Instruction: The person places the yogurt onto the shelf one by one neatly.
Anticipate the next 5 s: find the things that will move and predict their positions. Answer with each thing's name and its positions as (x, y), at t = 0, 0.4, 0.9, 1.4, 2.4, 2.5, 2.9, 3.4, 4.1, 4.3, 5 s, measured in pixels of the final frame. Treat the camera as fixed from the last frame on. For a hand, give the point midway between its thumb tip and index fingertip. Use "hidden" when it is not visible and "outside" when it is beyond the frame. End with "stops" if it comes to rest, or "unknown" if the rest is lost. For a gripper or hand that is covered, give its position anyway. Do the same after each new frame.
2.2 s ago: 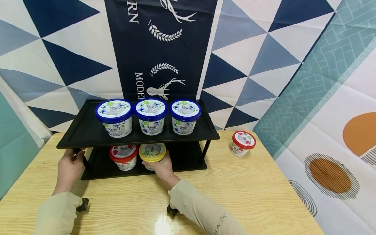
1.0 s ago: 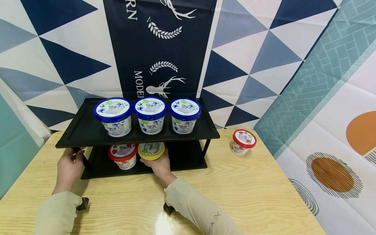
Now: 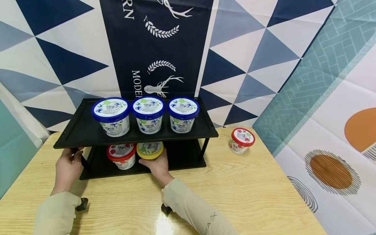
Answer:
right hand: (156, 150) (158, 152) (166, 151) (182, 150) (225, 150) (228, 150) (237, 149) (248, 148) (255, 147) stops

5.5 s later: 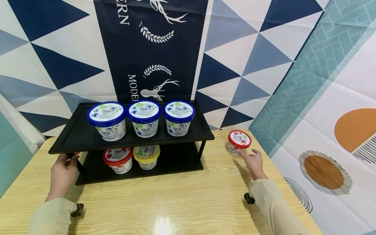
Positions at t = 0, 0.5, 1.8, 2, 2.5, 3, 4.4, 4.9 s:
right hand: (253, 150) (251, 148) (246, 146) (245, 146) (245, 145) (244, 145) (244, 143) (247, 144)

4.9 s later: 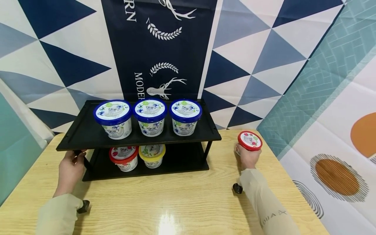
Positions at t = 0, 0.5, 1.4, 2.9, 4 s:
yogurt cup with red lid: (248, 144) (250, 146) (243, 147) (236, 150) (233, 154)
right hand: (255, 145) (257, 147) (250, 148) (243, 152) (239, 154)

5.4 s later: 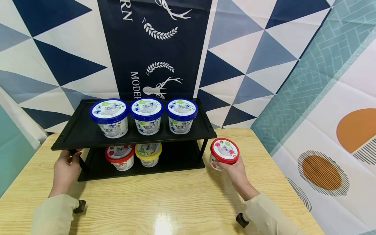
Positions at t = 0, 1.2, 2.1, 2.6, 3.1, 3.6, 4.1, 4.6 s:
yogurt cup with red lid: (223, 154) (215, 155) (210, 156) (207, 156) (201, 156) (197, 155) (196, 154) (192, 153)
right hand: (230, 154) (222, 155) (217, 156) (213, 156) (206, 155) (203, 153) (201, 152) (197, 152)

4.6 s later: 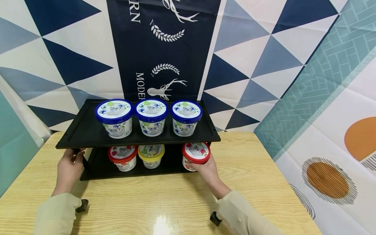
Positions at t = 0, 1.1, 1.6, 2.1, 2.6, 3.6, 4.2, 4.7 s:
yogurt cup with red lid: (195, 156) (190, 155) (188, 155) (186, 154) (183, 154) (181, 154) stops
right hand: (200, 154) (195, 154) (193, 154) (192, 151) (189, 152) (187, 152) stops

